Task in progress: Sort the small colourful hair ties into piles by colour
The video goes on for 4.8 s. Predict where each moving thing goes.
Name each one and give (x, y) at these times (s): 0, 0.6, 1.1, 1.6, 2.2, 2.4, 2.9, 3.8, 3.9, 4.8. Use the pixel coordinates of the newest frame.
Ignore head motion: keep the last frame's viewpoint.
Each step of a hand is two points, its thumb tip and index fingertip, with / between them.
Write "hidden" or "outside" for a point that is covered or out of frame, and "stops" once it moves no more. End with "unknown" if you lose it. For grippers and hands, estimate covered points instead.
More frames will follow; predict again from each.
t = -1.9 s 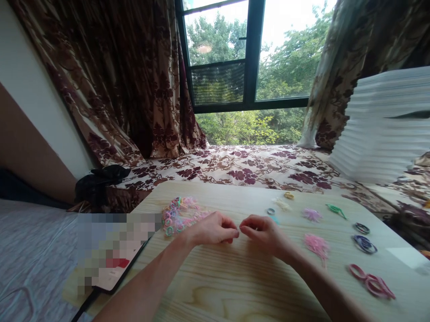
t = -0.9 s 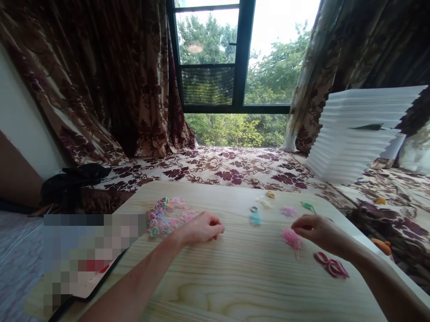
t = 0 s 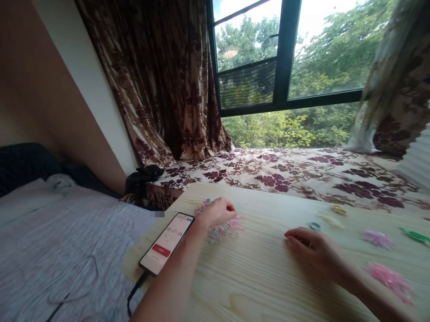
small lilac hair tie: hidden hidden hidden hidden hidden hidden (275, 236) (277, 238) (278, 239) (293, 238)
left hand: (235, 214)/(235, 218) (239, 218)/(242, 218) (237, 214)/(239, 216) (239, 215)/(242, 217) (235, 205)/(238, 206) (254, 218)/(257, 219) (273, 234)/(271, 229) (276, 242)/(277, 236) (278, 243)/(278, 236) (284, 243)/(276, 247)
right hand: (288, 236)/(284, 240) (283, 245)/(276, 248) (283, 245)/(276, 248) (283, 245)/(277, 248) (283, 245)/(276, 248) (283, 245)/(276, 247) (283, 236)/(279, 238) (283, 236)/(281, 244) (282, 237)/(280, 245) (295, 235)/(294, 243)

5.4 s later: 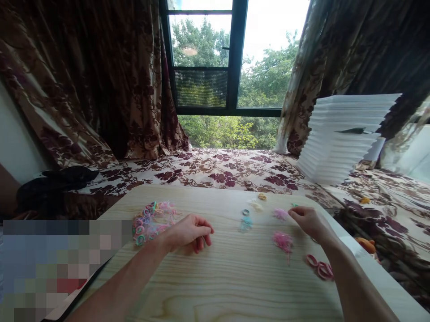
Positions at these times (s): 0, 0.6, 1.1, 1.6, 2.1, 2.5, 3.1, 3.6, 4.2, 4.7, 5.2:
small pale pink hair tie: hidden hidden (213, 229) (213, 231) (214, 229) (213, 230) (213, 234) (213, 234) (274, 227) hidden hidden
left hand: (214, 231)/(213, 234) (214, 219)/(214, 226) (214, 235)/(218, 224) (218, 235)/(222, 228) (210, 229)/(215, 227) (212, 223)/(209, 238) (214, 234)/(205, 242) (214, 235)/(206, 242) (213, 229)/(210, 239) (211, 231)/(213, 233) (209, 237)/(217, 228)
right hand: (288, 210)/(286, 215) (276, 199)/(271, 199) (219, 229)/(216, 230) (217, 231)/(214, 236) (218, 228)/(218, 236) (217, 230)/(217, 236) (217, 232)/(214, 237) (216, 231)/(214, 234) (273, 225)/(275, 232) (285, 223)/(286, 231) (224, 226)/(221, 230)

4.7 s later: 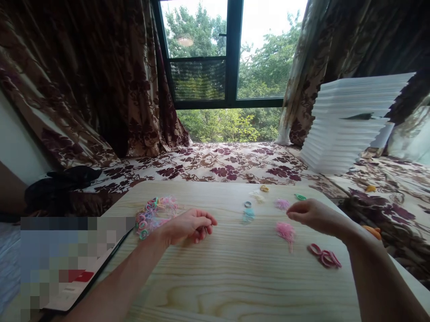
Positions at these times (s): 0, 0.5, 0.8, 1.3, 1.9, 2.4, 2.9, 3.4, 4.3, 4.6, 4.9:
small pale yellow hair tie: hidden (209, 221) (210, 222) (215, 226) (227, 216) (265, 193) (263, 193) hidden hidden hidden hidden
left hand: (212, 224)/(215, 225) (211, 229)/(219, 221) (213, 231)/(221, 221) (216, 233)/(223, 225) (213, 224)/(219, 216) (205, 208)/(207, 205) (203, 206)/(205, 205) (175, 199)/(177, 202) (182, 214)/(185, 215) (181, 209)/(184, 210) (183, 209)/(189, 206)
right hand: (287, 213)/(289, 221) (225, 218)/(223, 222) (219, 223)/(214, 221) (218, 225)/(214, 228) (226, 214)/(226, 220) (267, 191)/(265, 192) (265, 192)/(261, 192) (223, 223)/(221, 227) stops

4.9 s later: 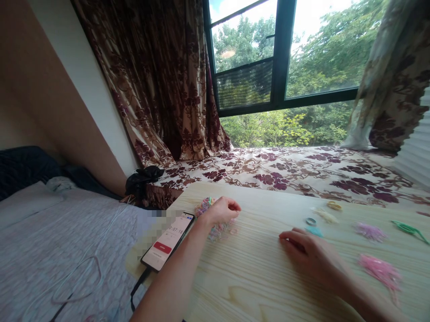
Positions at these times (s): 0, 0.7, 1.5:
left hand: (236, 214)/(241, 212) (269, 230)/(268, 228) (284, 243)/(278, 238)

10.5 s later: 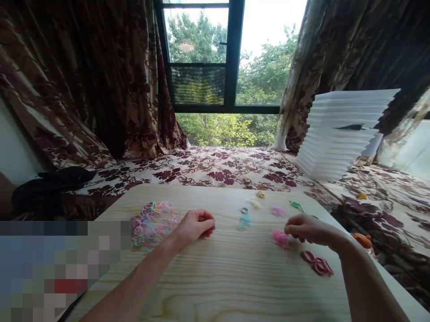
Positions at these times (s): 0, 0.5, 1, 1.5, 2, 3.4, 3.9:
small light purple hair tie: hidden hidden (214, 228) (224, 233) (221, 232) (280, 212) hidden
left hand: (218, 223)/(215, 224) (220, 227)/(217, 224) (221, 235)/(220, 227) (222, 233)/(219, 240) (218, 231)/(217, 241) (219, 223)/(217, 229) (184, 205)/(185, 209)
right hand: (286, 231)/(292, 239) (251, 211)/(251, 217) (223, 231)/(223, 236) (224, 229)/(224, 238) (224, 227)/(222, 231) (278, 209)/(280, 220) (209, 215)/(208, 221)

